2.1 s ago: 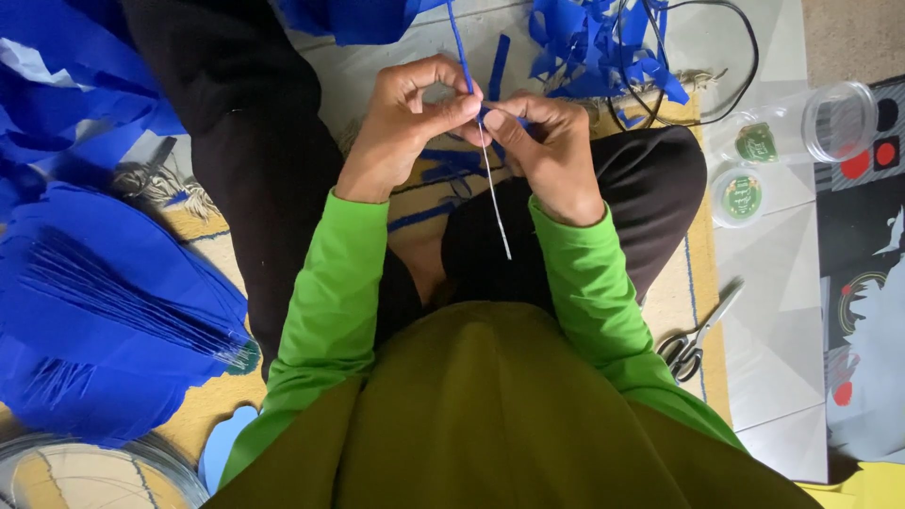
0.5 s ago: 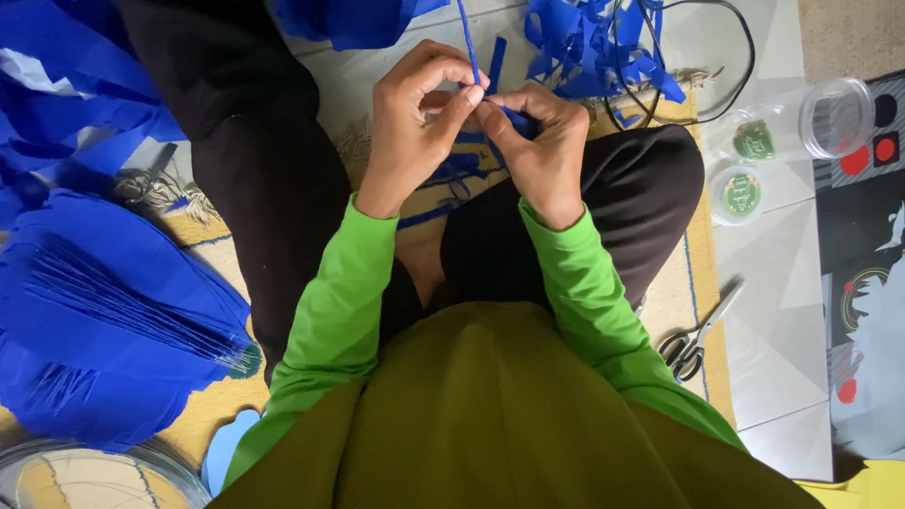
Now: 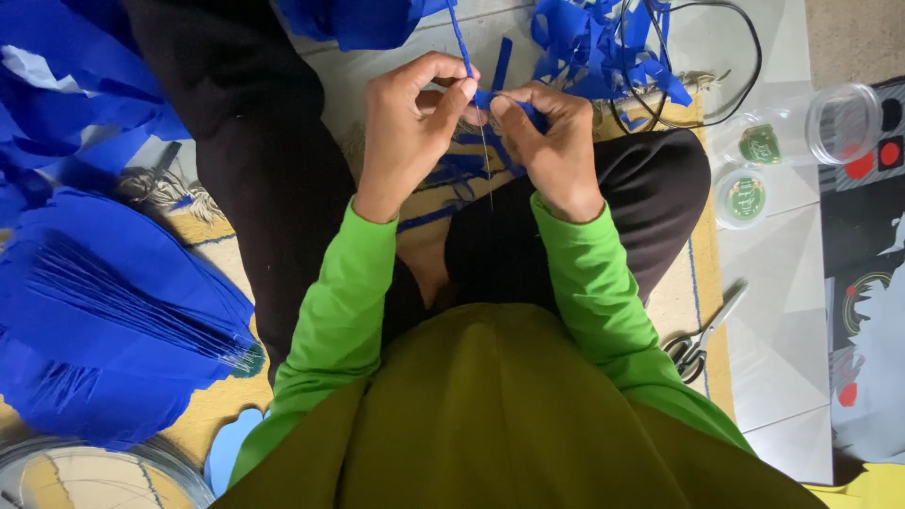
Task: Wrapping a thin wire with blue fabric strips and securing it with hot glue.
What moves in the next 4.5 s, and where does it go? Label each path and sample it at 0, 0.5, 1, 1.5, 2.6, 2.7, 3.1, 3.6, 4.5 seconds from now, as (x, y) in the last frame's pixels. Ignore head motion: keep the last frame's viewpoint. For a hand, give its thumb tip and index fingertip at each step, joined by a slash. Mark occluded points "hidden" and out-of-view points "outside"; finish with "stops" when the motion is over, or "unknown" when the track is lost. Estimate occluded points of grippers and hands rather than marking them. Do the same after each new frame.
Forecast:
thin wire stem wrapped in blue fabric: (470, 79) (384, 6) outside (310, 4) (347, 21) (351, 22) (350, 22) (353, 22) (345, 19)
blue fabric strip: (506, 105) (451, 45) (372, 11) (374, 5) (404, 20) (406, 21) stops
orange hot glue gun: hidden outside outside (564, 72) (519, 99) (524, 98) (528, 104) (532, 109) (582, 120)
left hand: (474, 79)/(473, 85) (403, 41)/(403, 48) (330, 16)/(324, 22) (330, 14)/(333, 15) (366, 37)/(365, 29) (367, 38)/(370, 32) (367, 37)/(369, 32) (371, 38)/(372, 33) (364, 35)/(366, 29)
right hand: (495, 96)/(489, 115) outside unknown

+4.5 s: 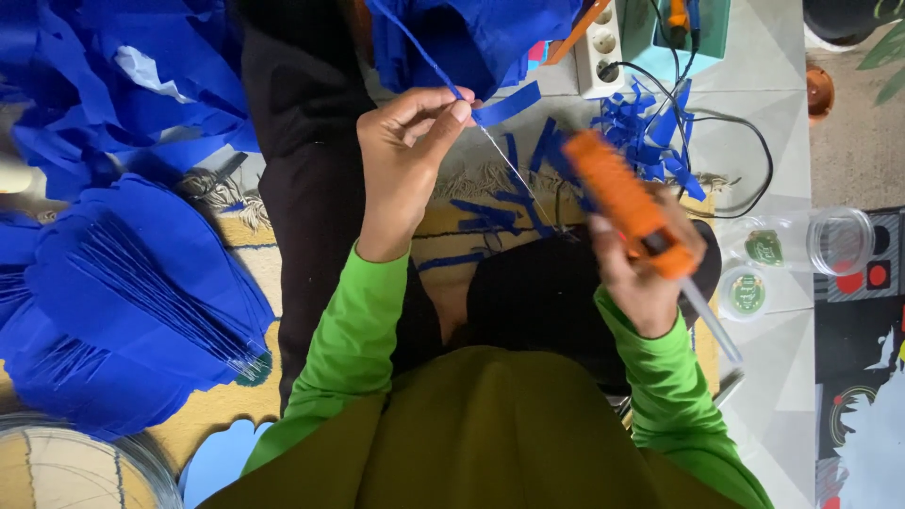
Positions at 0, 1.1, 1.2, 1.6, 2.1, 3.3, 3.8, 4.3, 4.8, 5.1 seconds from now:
thin wire stem wrapped in blue fabric: (455, 93) (446, 86) (448, 91) (462, 101) (501, 115) (487, 122) (481, 123) (493, 120) stops
blue fabric strip: (508, 106) (511, 114) (508, 110) (519, 113) (553, 134) (543, 148) (538, 151) (542, 143) (545, 147) (549, 150)
left hand: (468, 108)/(469, 103) (476, 116)/(473, 108) (477, 113)/(467, 102) (478, 114)/(476, 112) (505, 124)/(512, 103) (506, 138)/(497, 89) (501, 130)/(486, 137) (509, 130)/(511, 105) (492, 114)/(499, 125) (504, 119)/(508, 123)

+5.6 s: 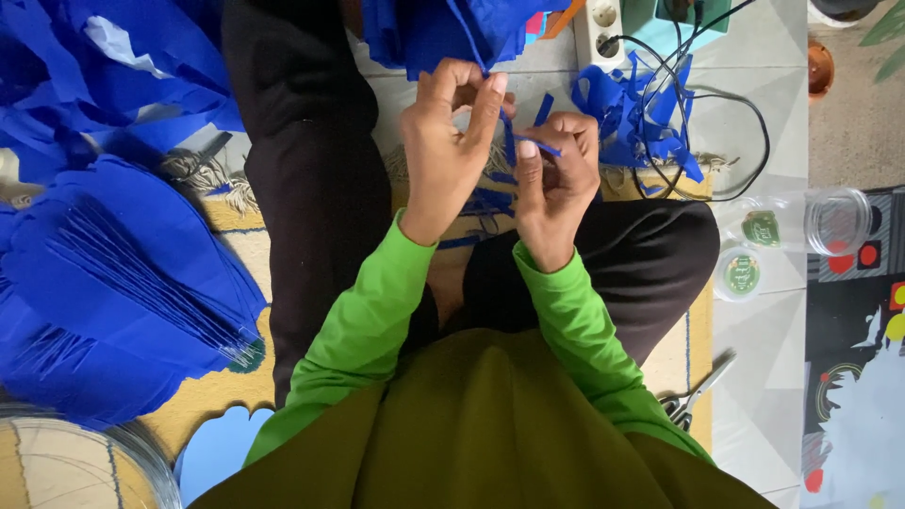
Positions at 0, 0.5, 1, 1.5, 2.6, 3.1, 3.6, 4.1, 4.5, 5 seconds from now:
thin wire stem wrapped in blue fabric: (495, 91) (504, 100) (519, 110) (515, 100) (515, 98) (540, 105) (518, 102) (526, 102) (518, 99) (513, 105)
blue fabric strip: (539, 144) (554, 127) (565, 124) (559, 132) (536, 143) (571, 133) (555, 128) (553, 139) (551, 131) (542, 141)
left hand: (506, 83)/(491, 98) (512, 87)/(526, 89) (536, 120)/(534, 115) (522, 99)/(515, 102) (531, 101)/(511, 109) (541, 115)/(543, 98) (530, 106)/(518, 118) stops
right hand: (528, 139)/(516, 135) (540, 135)/(524, 130) (551, 133)/(540, 139) (551, 132)/(534, 150) (541, 132)/(539, 127) (547, 128)/(547, 133) (552, 131)/(535, 145) (550, 137)/(543, 128) (535, 150)/(527, 129) (527, 148)/(525, 159)

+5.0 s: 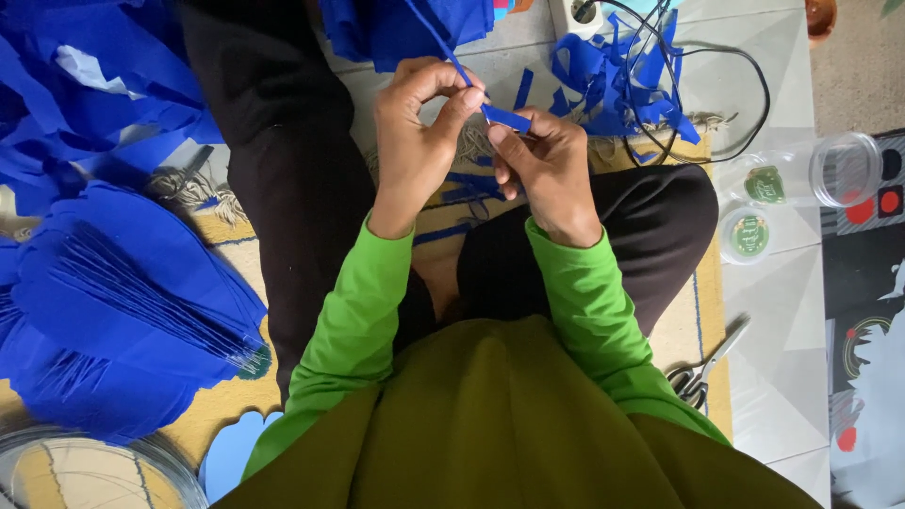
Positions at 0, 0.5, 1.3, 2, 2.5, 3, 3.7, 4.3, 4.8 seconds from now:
thin wire stem wrapped in blue fabric: (470, 85) (463, 87) (480, 84) (495, 85) (479, 85) (481, 82) outside outside outside
blue fabric strip: (506, 119) (499, 125) (517, 113) (525, 115) (512, 109) (512, 107) (483, 40) outside hidden
left hand: (482, 88)/(479, 95) (479, 93)/(472, 107) (491, 89)/(480, 99) (493, 83)/(494, 86) (489, 86)/(483, 97) (491, 86)/(485, 91) outside outside outside
right hand: (491, 128)/(492, 140) (486, 133)/(496, 143) (505, 115)/(497, 106) (509, 110)/(509, 112) (512, 113)/(503, 117) (513, 110)/(503, 116) outside outside outside

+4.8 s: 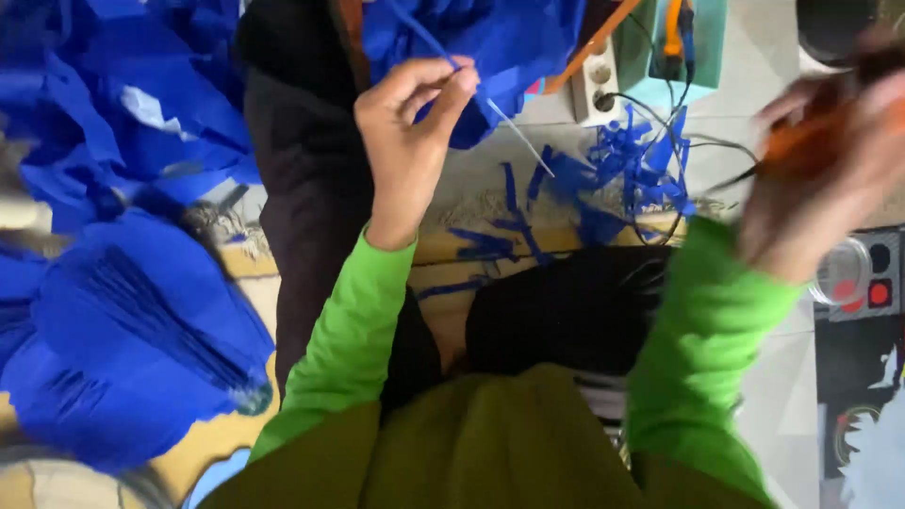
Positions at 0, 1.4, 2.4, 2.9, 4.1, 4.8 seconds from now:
thin wire stem wrapped in blue fabric: (455, 65) (470, 125) (472, 125) (467, 123) (442, 109) (519, 153)
blue fabric strip: hidden hidden hidden hidden (488, 131) (552, 179)
orange hot glue gun: (813, 141) (592, 207) (589, 211) (585, 208) hidden hidden
left hand: (473, 85)/(465, 90) (485, 133)/(479, 131) (487, 131)/(484, 126) (483, 131)/(480, 124) (462, 117)/(458, 110) (535, 162)/(524, 164)
right hand: (861, 112)/(870, 81) (564, 236)/(594, 215) (559, 239)/(579, 236) (559, 238)/(577, 240) unknown

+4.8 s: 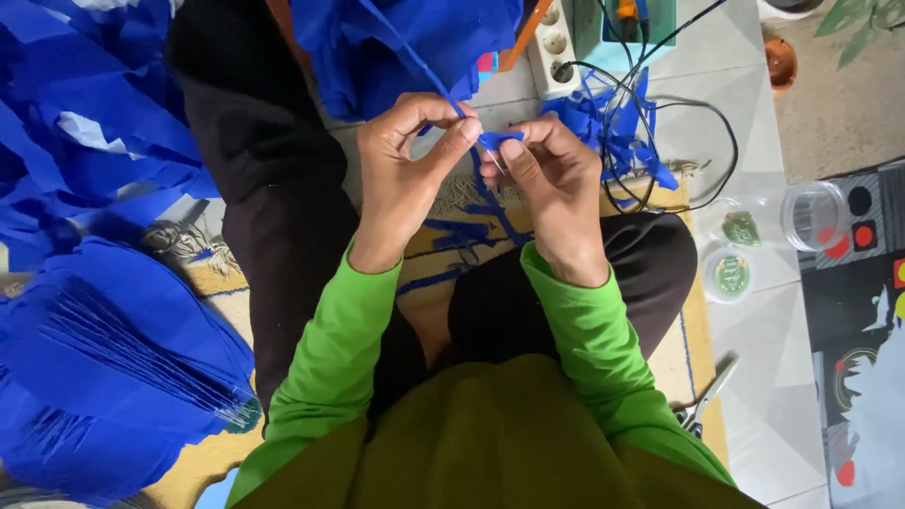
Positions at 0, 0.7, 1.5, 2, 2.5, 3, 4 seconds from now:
blue fabric strip: (501, 139) (485, 160) (500, 152) (485, 157) (485, 152) (478, 152) (478, 150)
left hand: (477, 122)/(468, 125) (471, 117)/(458, 124) (476, 130)/(466, 126) (471, 128)/(461, 126) (473, 126)/(459, 125) (471, 123)/(456, 126) (443, 117)/(452, 128)
right hand: (507, 145)/(505, 146) (504, 154)/(487, 156) (505, 157)/(501, 156) (498, 158)/(486, 161) (496, 162)/(489, 141) (492, 163)/(487, 158) (497, 162)/(497, 163)

